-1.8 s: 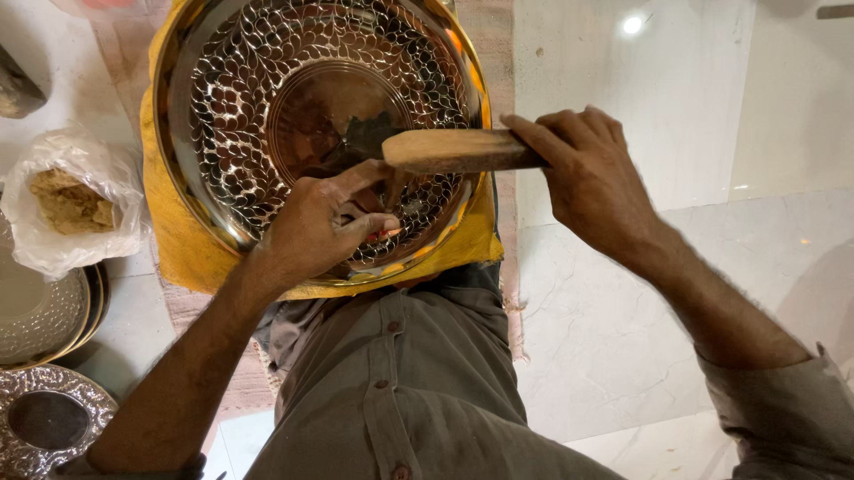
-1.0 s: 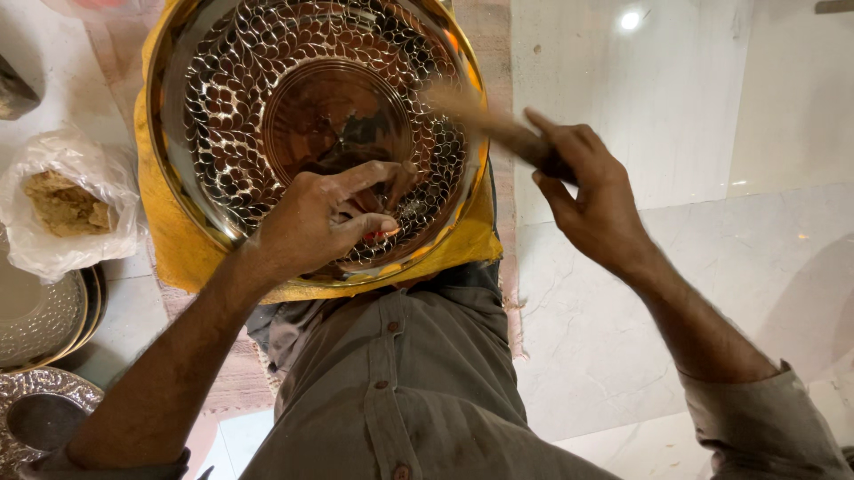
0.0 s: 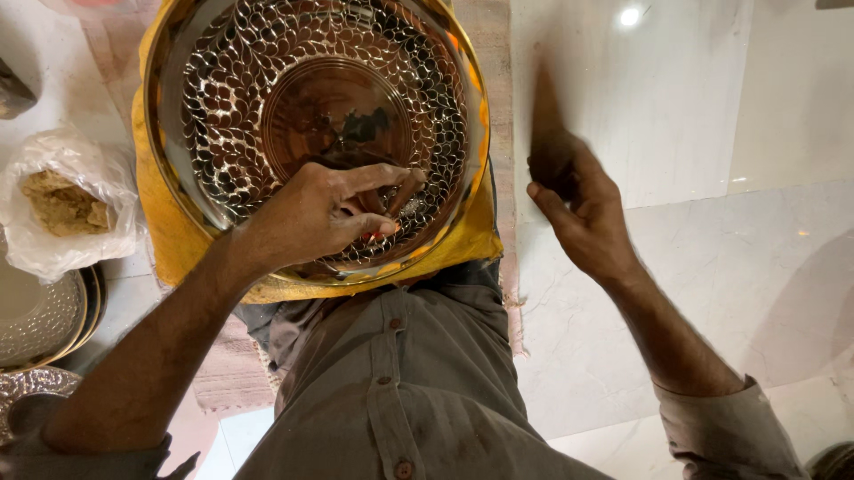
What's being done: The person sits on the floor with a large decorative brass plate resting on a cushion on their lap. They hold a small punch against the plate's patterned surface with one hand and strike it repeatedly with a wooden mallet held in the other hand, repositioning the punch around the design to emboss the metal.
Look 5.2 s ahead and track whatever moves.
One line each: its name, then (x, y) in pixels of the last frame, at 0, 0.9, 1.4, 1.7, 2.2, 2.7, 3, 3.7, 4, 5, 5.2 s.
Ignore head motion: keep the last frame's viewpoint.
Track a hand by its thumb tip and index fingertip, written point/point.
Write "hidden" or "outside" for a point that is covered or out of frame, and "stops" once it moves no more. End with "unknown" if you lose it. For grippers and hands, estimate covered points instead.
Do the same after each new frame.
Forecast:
wooden mallet: (550, 133) (494, 175) (478, 169) (462, 156) (464, 136) (488, 144) (534, 140) (507, 153) (510, 157) (494, 162) (499, 161)
small metal punch: (403, 197) (410, 199) (390, 180) (402, 181) (407, 175) (417, 180) (427, 174) (426, 177) stops
left hand: (392, 227)/(413, 169) (397, 228)/(422, 175) (383, 214)/(402, 157) (396, 212)/(407, 154) (404, 206)/(410, 151) (417, 209)/(433, 144) (413, 212)/(428, 148) (419, 211)/(444, 150) (418, 208)/(449, 147) (425, 221)/(449, 160) (427, 219)/(450, 154)
right hand: (526, 183)/(536, 128) (535, 200)/(527, 151) (522, 226)/(520, 170) (517, 192)/(507, 142) (523, 182)/(506, 128) (532, 185)/(523, 132) (531, 185)/(547, 122) (538, 199)/(546, 144) (539, 207)/(549, 150) (525, 219)/(527, 162) (523, 220)/(526, 161)

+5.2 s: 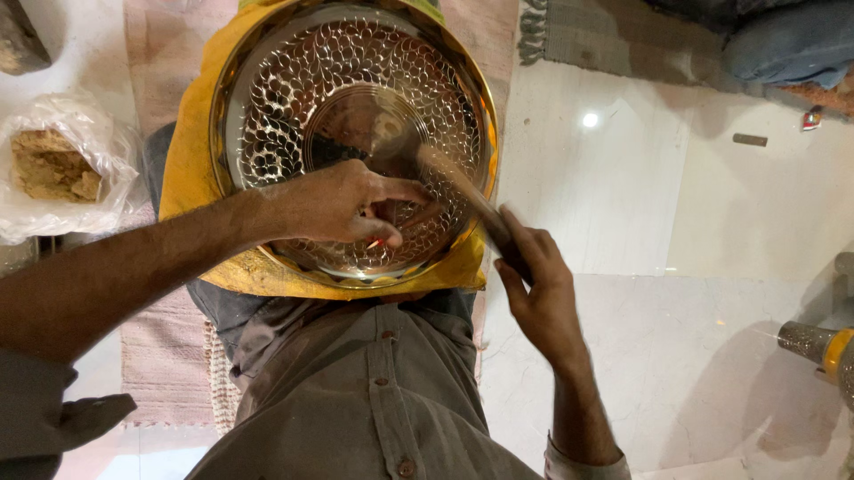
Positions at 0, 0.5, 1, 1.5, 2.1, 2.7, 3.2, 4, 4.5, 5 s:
wooden mallet: (480, 211) (479, 220) (480, 225) (483, 229) (499, 225) (432, 161) (394, 113) (453, 97) (415, 144) (430, 146)
small metal punch: (418, 217) (420, 222) (422, 226) (422, 230) (422, 218) (345, 198) (340, 194) (349, 194) stops
left hand: (411, 250)/(441, 196) (414, 250)/(454, 207) (414, 252)/(453, 214) (405, 250)/(450, 219) (409, 238)/(454, 204) (357, 217)/(343, 181) (341, 224)/(334, 177) (349, 222)/(342, 177) (349, 223)/(340, 172) (354, 222)/(349, 172)
right hand: (494, 267)/(504, 215) (496, 273)/(505, 224) (494, 278)/(506, 231) (495, 279)/(510, 235) (496, 282)/(519, 235) (504, 182)/(462, 147) (467, 144)/(436, 81) (462, 155)/(455, 94) (473, 160)/(440, 119) (485, 162)/(459, 122)

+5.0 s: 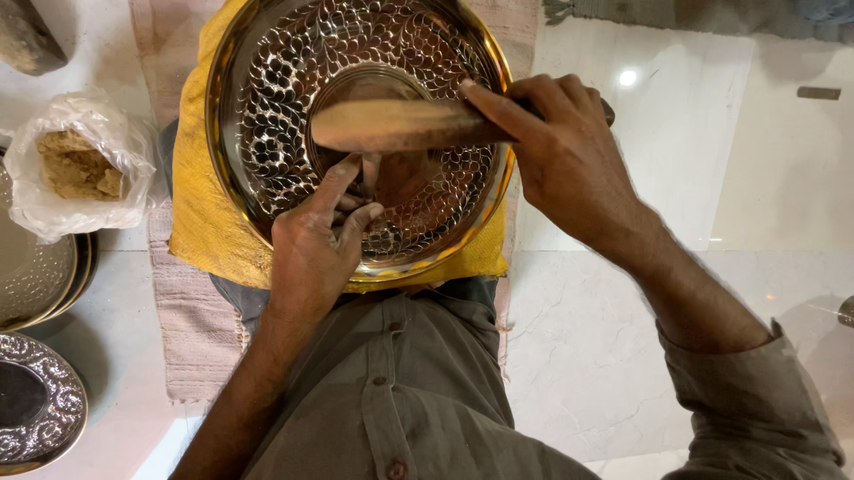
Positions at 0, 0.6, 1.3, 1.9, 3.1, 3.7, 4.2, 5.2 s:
wooden mallet: (447, 123) (525, 75) (479, 186) (569, 224) (561, 237) (547, 239) (546, 240) (505, 140)
small metal punch: (370, 176) (371, 176) (401, 195) (367, 156) (476, 204) (469, 207) (461, 193) (410, 180)
left hand: (372, 206)/(364, 154) (369, 206)/(367, 153) (399, 234)/(404, 181) (368, 198)/(371, 139) (459, 224)/(493, 193) (447, 231)/(477, 196) (434, 222)/(459, 183) (421, 218)/(420, 169)
right hand: (507, 136)/(477, 94) (509, 148)/(523, 72) (526, 227)/(521, 180) (516, 267)/(532, 237) (550, 295)/(576, 251) (530, 297)/(556, 255) (530, 297)/(559, 252) (573, 176)/(545, 124)

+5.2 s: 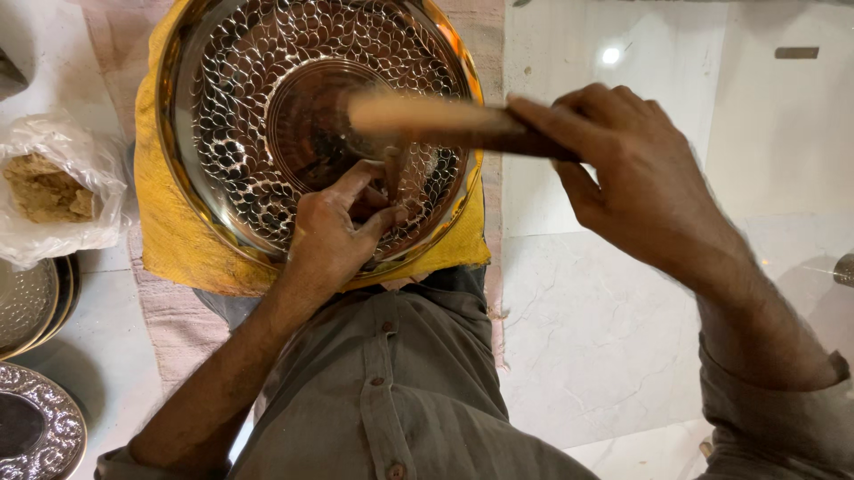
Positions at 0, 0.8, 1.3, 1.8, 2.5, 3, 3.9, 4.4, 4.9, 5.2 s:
wooden mallet: (480, 127) (524, 137) (530, 161) (541, 169) (572, 129) (536, 134) (523, 227) (645, 160) (609, 186) (650, 167)
small metal punch: (391, 176) (395, 178) (359, 132) (442, 163) (436, 160) (439, 164) (463, 206) (466, 195) stops
left hand: (405, 213)/(399, 164) (405, 213)/(396, 173) (387, 178)/(374, 138) (433, 197)/(445, 151) (433, 192)/(435, 154) (435, 195)/(442, 147) (443, 228)/(484, 195) (458, 225)/(499, 180) (461, 228)/(498, 183) (459, 231)/(494, 186)
right hand: (552, 157)/(518, 107) (588, 146)/(541, 109) (543, 225)/(560, 168) (556, 229)/(575, 176) (585, 160)/(568, 126) (594, 155)/(570, 117) (546, 273)/(549, 224) (589, 231)/(618, 175) (586, 231)/(608, 181) (589, 234)/(620, 184)

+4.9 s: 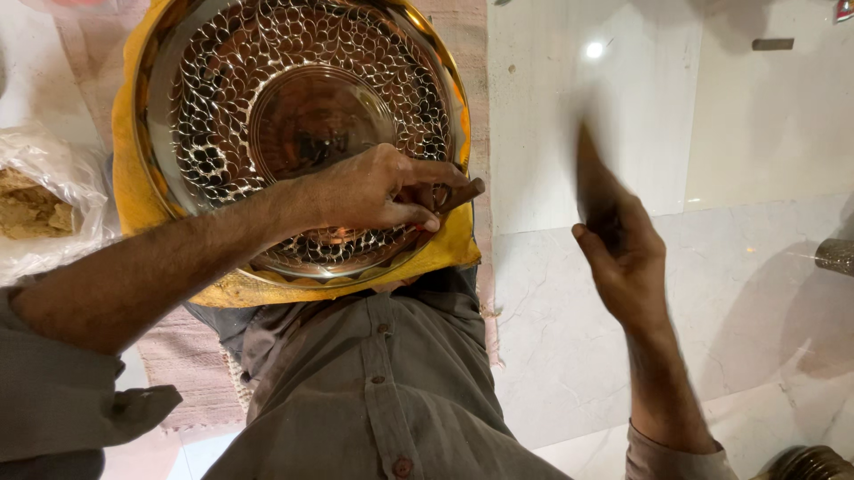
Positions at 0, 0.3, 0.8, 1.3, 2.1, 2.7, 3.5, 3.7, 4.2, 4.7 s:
wooden mallet: (596, 180) (636, 160) (608, 180) (552, 207) (608, 203) (582, 221) (536, 228) (542, 221) (569, 208) (552, 181)
small metal punch: (459, 197) (461, 199) (462, 202) (460, 207) (465, 210) (464, 212) (462, 219) (459, 168) (314, 90) (363, 111)
left hand: (452, 228)/(486, 181) (450, 231)/(483, 184) (452, 229)/(489, 182) (454, 229)/(495, 186) (455, 233)/(499, 194) (454, 231)/(503, 196) (443, 238)/(490, 205) (462, 194)/(504, 139) (344, 136)/(333, 65) (372, 146)/(364, 76)
right hand: (576, 226)/(595, 176) (578, 229)/(607, 179) (580, 236)/(599, 187) (597, 235)/(588, 195) (577, 235)/(611, 187) (571, 250)/(581, 214) (560, 260)/(565, 220) (542, 267)/(559, 225) (540, 260)/(547, 232) (524, 250)/(549, 206)

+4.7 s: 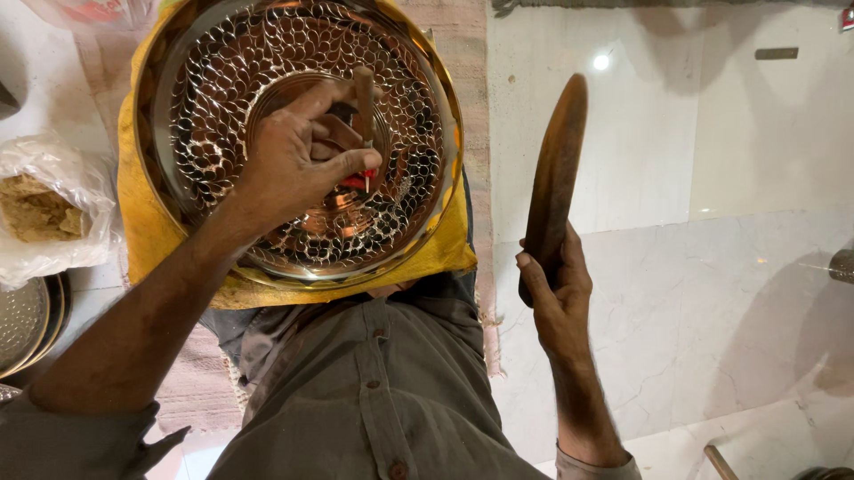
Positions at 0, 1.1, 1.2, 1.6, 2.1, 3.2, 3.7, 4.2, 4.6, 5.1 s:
wooden mallet: (552, 189) (511, 158) (548, 157) (558, 157) (565, 150) (553, 166) (520, 156) (484, 133) (469, 98) (479, 100)
small metal punch: (364, 120) (438, 148) (441, 147) (446, 148) (448, 153) (452, 155) (435, 137) (424, 138) (428, 140) (437, 139)
left hand: (372, 154)/(365, 86) (434, 173)/(471, 128) (440, 173)/(485, 126) (444, 179)/(491, 124) (441, 179)/(487, 126) (442, 179)/(500, 131) (429, 164)/(452, 112) (424, 163)/(439, 110) (430, 170)/(438, 115) (437, 168)/(449, 108)
right hand: (525, 259)/(550, 215) (535, 218)/(544, 162) (536, 213)/(563, 156) (535, 208)/(560, 150) (533, 201)/(574, 142) (542, 220)/(571, 170) (533, 223)/(550, 169) (547, 164)/(529, 120) (534, 151)/(519, 90) (542, 146)/(526, 92)

